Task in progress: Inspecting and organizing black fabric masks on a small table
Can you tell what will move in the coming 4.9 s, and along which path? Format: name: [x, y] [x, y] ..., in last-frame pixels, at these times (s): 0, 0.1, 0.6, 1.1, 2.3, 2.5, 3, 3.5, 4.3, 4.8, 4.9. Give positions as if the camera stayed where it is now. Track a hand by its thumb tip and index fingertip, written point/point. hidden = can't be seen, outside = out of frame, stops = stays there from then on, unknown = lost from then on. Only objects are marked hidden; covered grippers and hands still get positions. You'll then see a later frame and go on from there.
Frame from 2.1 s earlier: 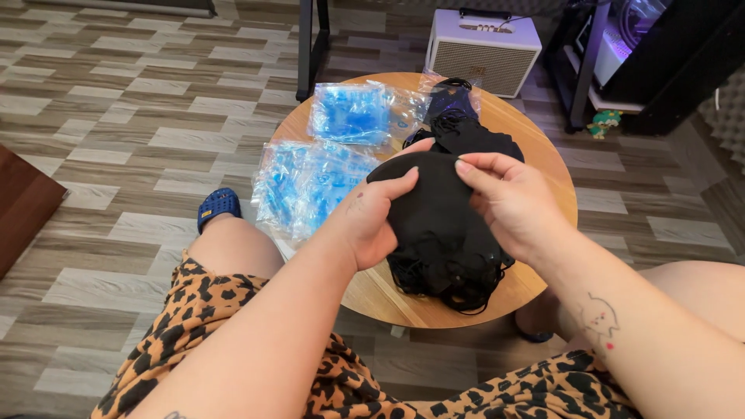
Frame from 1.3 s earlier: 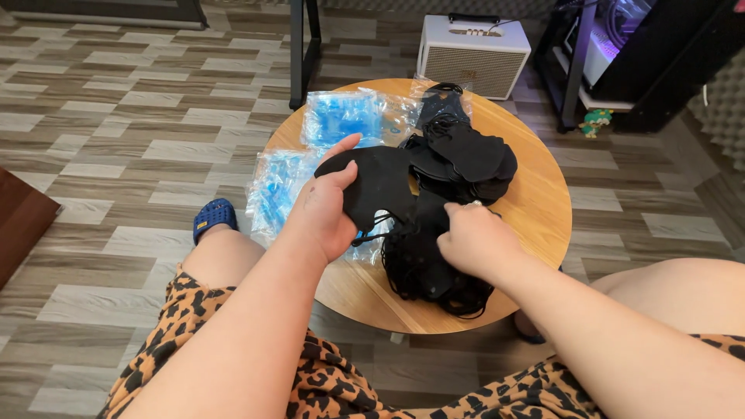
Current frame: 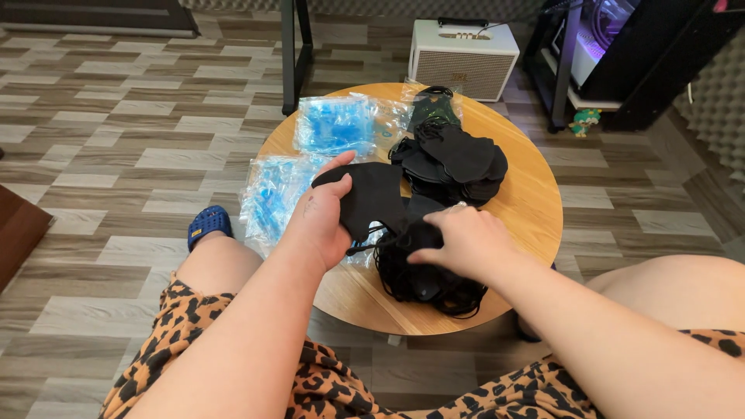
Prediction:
stack of black fabric masks: [368, 198] [368, 199] [368, 200] [368, 200] [382, 189] [381, 184] [396, 182] [410, 181] [352, 181] [377, 190] [376, 194]
black fabric mask: [433, 233] [433, 233] [433, 233] [442, 228] [422, 174] [421, 169] [427, 167] [417, 175] hidden hidden hidden
black fabric mask: hidden hidden hidden hidden hidden hidden hidden hidden [430, 230] [460, 150] [433, 155]
left hand: [345, 176]/[353, 153] [345, 176]/[354, 153] [345, 177]/[353, 155] [339, 175]/[352, 156] [293, 139]/[412, 124] [296, 135]/[412, 121] [384, 126]/[417, 123] [370, 123]/[410, 122] [303, 146]/[329, 140] [299, 143]/[363, 151] [301, 140]/[371, 144]
right hand: [415, 257]/[428, 222] [420, 257]/[428, 224] [447, 231]/[412, 209] [451, 205]/[446, 195] [424, 153]/[458, 136] [423, 155]/[460, 131] [423, 157]/[461, 130] [445, 144]/[448, 131] [430, 255]/[444, 221] [482, 126]/[477, 139] [459, 132]/[457, 145]

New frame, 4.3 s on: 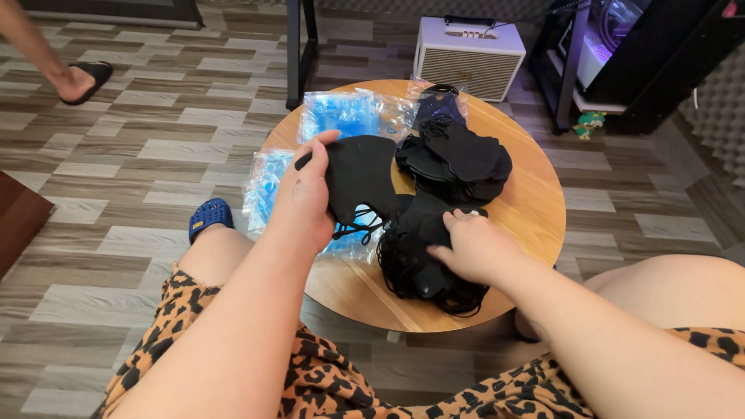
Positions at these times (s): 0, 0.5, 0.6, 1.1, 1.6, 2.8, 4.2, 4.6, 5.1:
stack of black fabric masks: [359, 175] [383, 184] [383, 188] [387, 178] [397, 175] [415, 181] [374, 188] [400, 216] [399, 208]
black fabric mask: [433, 227] [468, 146] [440, 150] [418, 157] [423, 164] [420, 175] hidden hidden hidden
black fabric mask: hidden [441, 247] [441, 247] hidden hidden hidden [463, 166] [457, 222] [435, 182]
left hand: [310, 139]/[336, 134] [307, 134]/[370, 145] [309, 131]/[379, 138] [290, 130]/[405, 107] [356, 112]/[412, 110] [380, 142]/[383, 130] [336, 148]/[361, 143] [406, 163]/[432, 181] [393, 159]/[413, 169]
right hand: [433, 252]/[448, 218] [491, 123]/[485, 136] [468, 127]/[465, 141] [423, 146]/[435, 144] [421, 159]/[435, 157] [455, 161]/[463, 150] [502, 125]/[508, 101] [437, 183]/[443, 165] [511, 115]/[477, 140]

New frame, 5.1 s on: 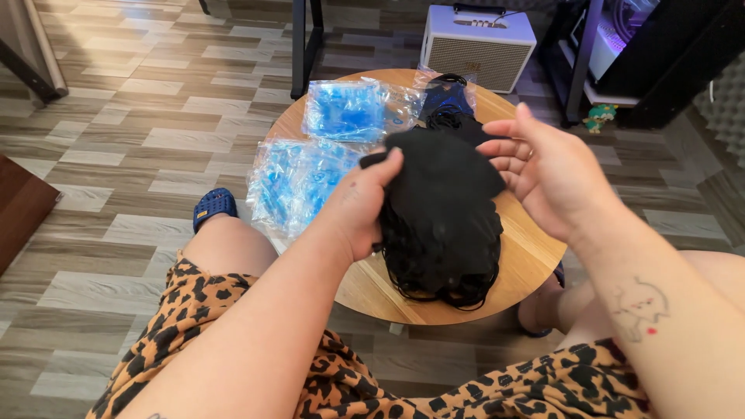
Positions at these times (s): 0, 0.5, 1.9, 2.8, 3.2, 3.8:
stack of black fabric masks: [405, 200] [398, 170] [423, 190] [437, 186] [419, 153] [403, 134]
black fabric mask: [442, 175] [485, 129] [446, 182] [446, 180] [425, 150] [407, 129]
left hand: [400, 150]/[420, 160] [363, 126]/[384, 111] [372, 122]/[436, 135] [419, 132]/[439, 129] [369, 116]/[396, 108] [345, 99]/[369, 88]
right hand: [523, 106]/[487, 132] [497, 122]/[498, 116] [447, 165]/[457, 140] [437, 160]/[453, 142] [423, 169]/[437, 179] [428, 191]/[411, 198]

